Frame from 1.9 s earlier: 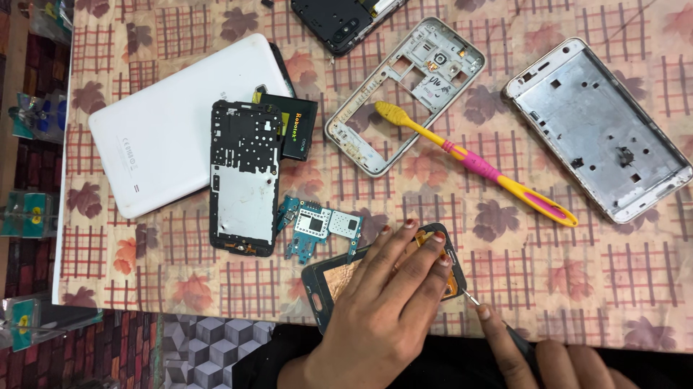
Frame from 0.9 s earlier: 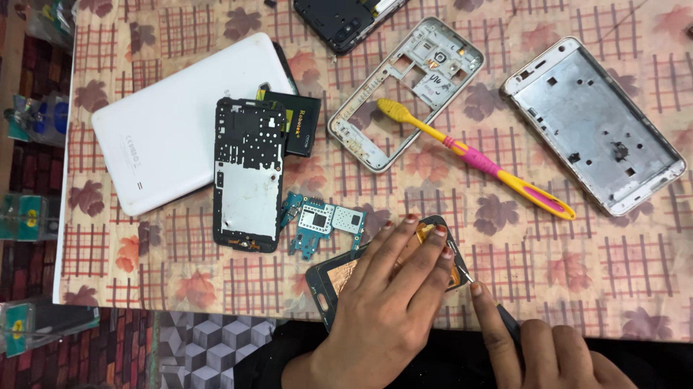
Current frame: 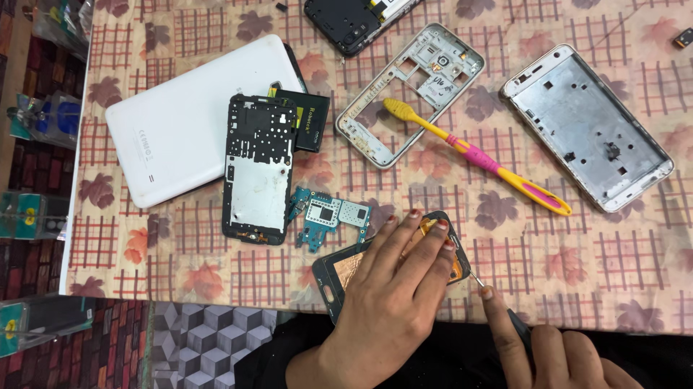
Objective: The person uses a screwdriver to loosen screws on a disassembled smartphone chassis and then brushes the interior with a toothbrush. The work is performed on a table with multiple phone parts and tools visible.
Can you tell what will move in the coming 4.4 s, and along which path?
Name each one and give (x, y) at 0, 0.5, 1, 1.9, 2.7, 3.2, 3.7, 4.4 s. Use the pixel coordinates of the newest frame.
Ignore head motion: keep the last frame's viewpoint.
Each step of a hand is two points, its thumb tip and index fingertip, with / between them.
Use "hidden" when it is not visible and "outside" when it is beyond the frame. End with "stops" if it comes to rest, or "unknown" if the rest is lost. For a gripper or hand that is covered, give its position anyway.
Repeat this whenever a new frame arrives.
green and black screwdriver: (520, 328) (521, 329) (517, 325) (511, 309) (556, 254) (554, 250) (552, 252) (501, 340)
left hand: (449, 271)/(445, 247) (447, 272)/(446, 245) (447, 276)/(446, 249) (447, 273)/(447, 249) (451, 268)/(450, 264) (465, 282)/(454, 265) (459, 260)/(472, 243) (435, 287)/(454, 257)
right hand: (556, 332)/(498, 296) (554, 331)/(496, 294) (560, 331)/(500, 291) (528, 323)/(502, 275) (545, 251)/(559, 215) (544, 252)/(559, 214) (543, 253)/(559, 216) (480, 362)/(495, 344)

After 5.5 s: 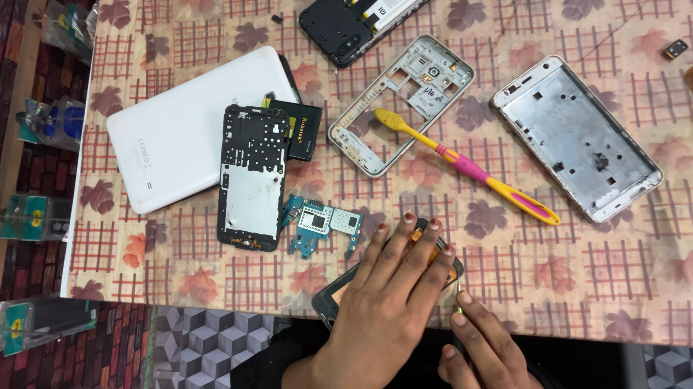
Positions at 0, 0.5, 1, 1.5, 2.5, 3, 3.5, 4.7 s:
green and black screwdriver: (470, 344) (470, 352) (468, 347) (477, 345) (478, 356) (480, 355) (479, 344) (507, 346)
right hand: (447, 341)/(457, 343) (456, 346)/(466, 330) (451, 346)/(457, 338) (464, 345)/(470, 344) (474, 331)/(480, 335) (478, 341)/(485, 329) (478, 331)/(484, 325) (500, 345)/(503, 332)

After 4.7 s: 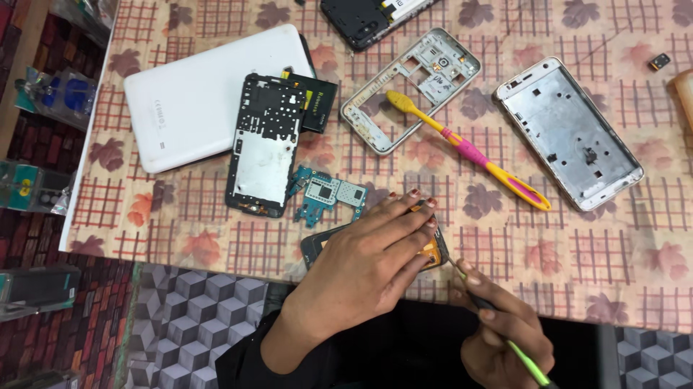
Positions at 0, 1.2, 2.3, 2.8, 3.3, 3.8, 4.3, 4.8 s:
green and black screwdriver: (493, 317) (485, 315) (484, 311) (495, 318) (510, 317) (508, 318) (508, 319) (506, 324)
left hand: (424, 259)/(431, 229) (426, 259)/(431, 231) (428, 258)/(431, 230) (430, 263)/(439, 239) (446, 267)/(440, 256) (441, 249)/(446, 232) (441, 259)/(443, 252) (425, 260)/(448, 238)
right hand: (486, 315)/(490, 303) (480, 326)/(488, 324) (475, 312)/(480, 309) (498, 328)/(503, 306) (517, 332)/(522, 316) (515, 332)/(523, 313) (511, 333)/(518, 312) (509, 332)/(508, 310)

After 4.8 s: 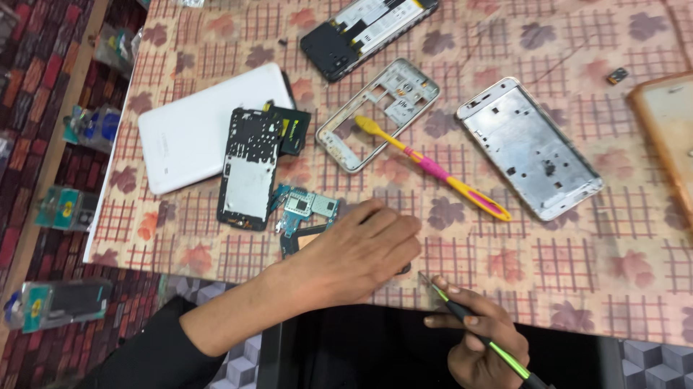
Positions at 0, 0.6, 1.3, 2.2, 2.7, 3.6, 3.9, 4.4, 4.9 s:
green and black screwdriver: (472, 324) (469, 322) (439, 325) (457, 320) (450, 321) (453, 330) (455, 330) (459, 329) (471, 336)
left hand: (393, 264)/(412, 243) (396, 270)/(403, 248) (391, 296)/(395, 248) (384, 302)/(390, 257) (383, 297)/(391, 253) (386, 300)/(392, 256) (383, 298)/(391, 256) (380, 296)/(392, 255) (366, 300)/(394, 261)
right hand: (475, 331)/(475, 311) (468, 331)/(470, 310) (435, 337)/(439, 332) (470, 334)/(448, 292) (464, 337)/(440, 299) (460, 337)/(442, 307) (464, 343)/(452, 321) (469, 348)/(453, 318) (476, 346)/(470, 317)

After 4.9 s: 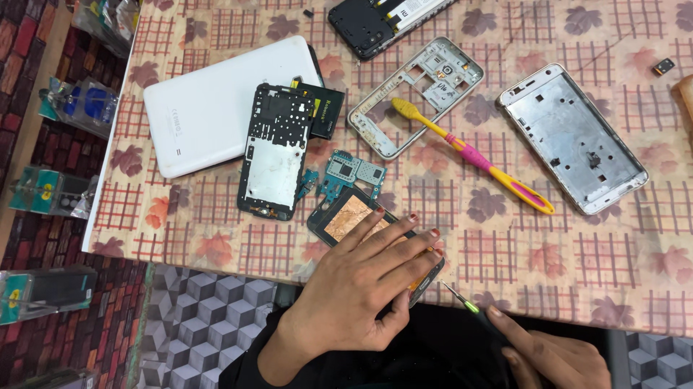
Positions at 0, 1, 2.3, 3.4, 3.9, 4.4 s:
green and black screwdriver: (497, 330) (485, 333) (482, 334) (490, 328) (484, 340) (480, 342)
right hand: (501, 340)/(498, 311) (493, 339)/(480, 313) (488, 344)/(477, 315) (491, 333)/(485, 304) (489, 353)/(481, 320) (490, 352)/(476, 319)

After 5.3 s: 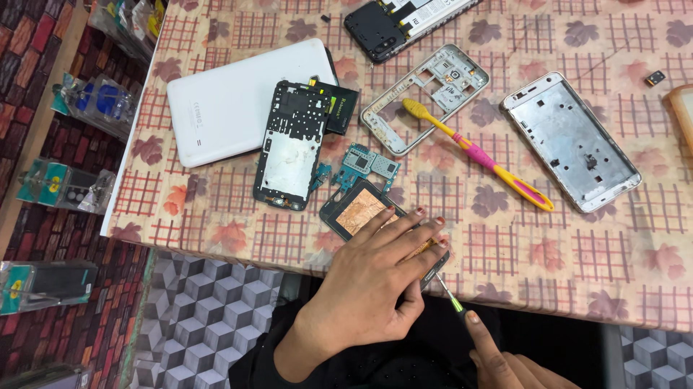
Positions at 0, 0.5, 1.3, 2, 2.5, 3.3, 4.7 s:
green and black screwdriver: (476, 334) (475, 334) (474, 336) (469, 336) (461, 340) (460, 330) (465, 337)
right hand: (485, 347)/(481, 319) (479, 347)/(475, 324) (477, 351)/(472, 324) (474, 352)/(469, 326) (465, 352)/(466, 330) (461, 342)/(463, 317) (466, 351)/(467, 326)

